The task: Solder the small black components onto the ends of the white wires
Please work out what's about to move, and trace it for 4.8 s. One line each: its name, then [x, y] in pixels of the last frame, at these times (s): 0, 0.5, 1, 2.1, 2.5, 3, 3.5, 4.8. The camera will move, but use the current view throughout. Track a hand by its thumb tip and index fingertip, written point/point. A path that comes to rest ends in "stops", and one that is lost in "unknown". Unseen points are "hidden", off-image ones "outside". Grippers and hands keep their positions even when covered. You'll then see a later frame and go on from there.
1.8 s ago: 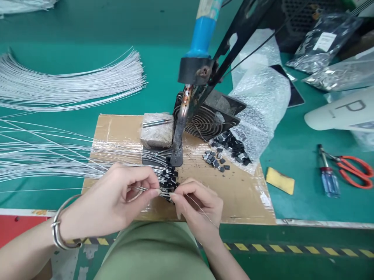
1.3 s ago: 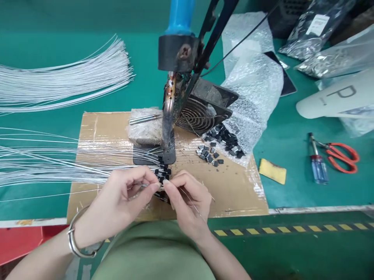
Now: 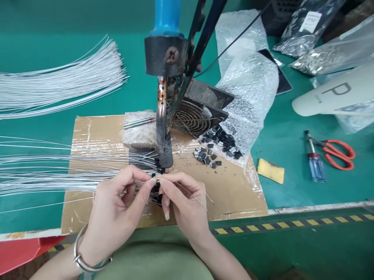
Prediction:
thin silver solder wire: [194, 197] [196, 193] [198, 194] [192, 192] [193, 194] [196, 193] [196, 191] [261, 199]
small bunch of white wires: [61, 179] [60, 180] [60, 179] [60, 179] [60, 179] [62, 179] [61, 180] [70, 178]
left hand: [149, 181]/[149, 188] [151, 182]/[151, 190] [152, 179]/[153, 184] [152, 174]/[151, 180] [152, 179]/[153, 184] [153, 181]/[154, 184] [152, 181]/[156, 186] [149, 174]/[151, 174]
right hand: [161, 181]/[158, 182] [163, 181]/[160, 185] [164, 177]/[161, 185] [165, 177]/[159, 174] [162, 180]/[160, 179] [166, 180]/[162, 180] [164, 180]/[163, 186] [233, 164]/[223, 159]

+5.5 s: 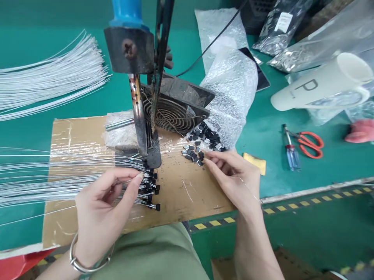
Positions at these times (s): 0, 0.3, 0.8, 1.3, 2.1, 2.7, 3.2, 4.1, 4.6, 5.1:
thin silver solder wire: [241, 180] [243, 187] [232, 202] [202, 192] [191, 198] [201, 216] [182, 204] [179, 192] stops
small bunch of white wires: [50, 187] [43, 190] [42, 190] [45, 189] [45, 188] [45, 186] [45, 185] [41, 177] [38, 176] [37, 176]
small black component: [202, 156] [199, 162] [197, 167] [165, 177] [149, 182] [149, 176] [145, 171] [139, 157] stops
left hand: [137, 179]/[138, 178] [137, 178]/[138, 178] [139, 177]/[140, 180] [142, 182]/[143, 184] [146, 184]/[148, 190] [146, 179]/[146, 186] [145, 176]/[144, 180] [141, 162]/[140, 166] [141, 162]/[138, 165] [138, 162]/[137, 165]
right hand: [207, 159]/[205, 156] [204, 160]/[205, 159] [199, 167]/[200, 167] [167, 174]/[166, 173] [152, 182]/[150, 177] [180, 177]/[169, 158] [164, 185]/[168, 193] [156, 171]/[161, 180] stops

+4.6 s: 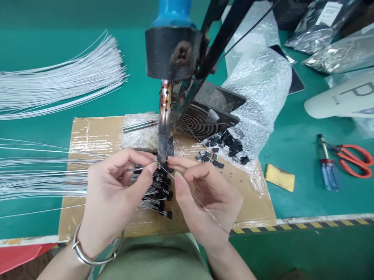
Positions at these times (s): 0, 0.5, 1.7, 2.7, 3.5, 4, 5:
thin silver solder wire: [198, 201] [198, 202] [198, 204] [196, 208] [194, 209] [194, 212] [192, 214]
small bunch of white wires: [61, 176] [61, 176] [59, 178] [55, 181] [52, 181] [52, 182] [49, 183]
right hand: [174, 176]/[182, 189] [174, 177]/[181, 189] [172, 177]/[178, 189] [171, 179]/[174, 189] [171, 180]/[173, 189] stops

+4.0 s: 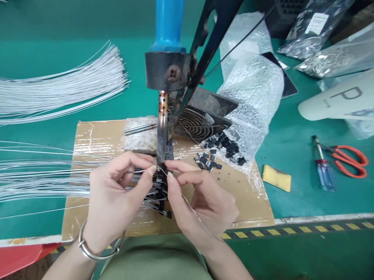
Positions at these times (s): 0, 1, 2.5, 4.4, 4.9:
thin silver solder wire: [192, 208] [190, 210] [190, 209] hidden [197, 222]
small bunch of white wires: hidden hidden hidden outside [38, 184]
left hand: [155, 169]/[155, 173] [155, 169]/[155, 172] [155, 170]/[156, 173] [72, 185]/[70, 187] [99, 201]/[98, 204]
right hand: [169, 180]/[171, 187] [167, 180]/[170, 186] [168, 177]/[169, 185] [255, 176]/[228, 187] [154, 204]/[162, 217]

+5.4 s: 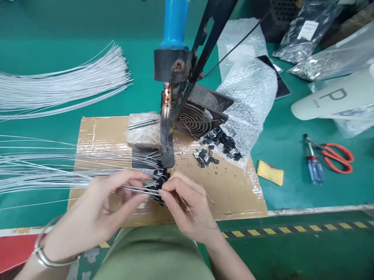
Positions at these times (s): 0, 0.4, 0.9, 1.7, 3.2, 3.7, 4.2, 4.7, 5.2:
thin silver solder wire: [193, 214] [209, 189] [205, 195] [197, 190] [199, 189] [196, 189] [197, 187] [199, 187] [197, 191]
small bunch of white wires: [61, 171] [69, 170] [72, 172] stops
right hand: [162, 191]/[166, 203] [190, 174]/[187, 186] [179, 171]/[166, 175] [166, 179]/[162, 180] [171, 173]/[163, 172] [166, 177]/[163, 177] [167, 177]/[165, 180] [168, 176]/[164, 179] [174, 174]/[165, 174]

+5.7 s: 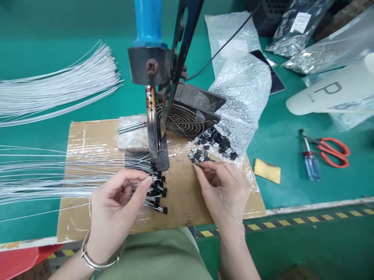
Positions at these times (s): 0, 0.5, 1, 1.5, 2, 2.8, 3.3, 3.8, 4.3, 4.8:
thin silver solder wire: [225, 204] [228, 199] [193, 192] [191, 193] stops
small bunch of white wires: [58, 187] [57, 187] [57, 186] [58, 186] [58, 183] [56, 178] [55, 177] [53, 179] stops
small black component: [193, 161] [194, 162] [158, 180] [157, 179] [155, 173] [154, 161] stops
left hand: [148, 180]/[147, 181] [146, 180]/[145, 182] [151, 183]/[153, 186] [154, 182]/[155, 186] [151, 175]/[150, 179] [150, 165]/[149, 167] stops
right hand: [198, 164]/[199, 167] [197, 168]/[194, 164] [161, 177]/[158, 176] [161, 179]/[156, 176] [179, 181]/[177, 189] [170, 175]/[177, 187] stops

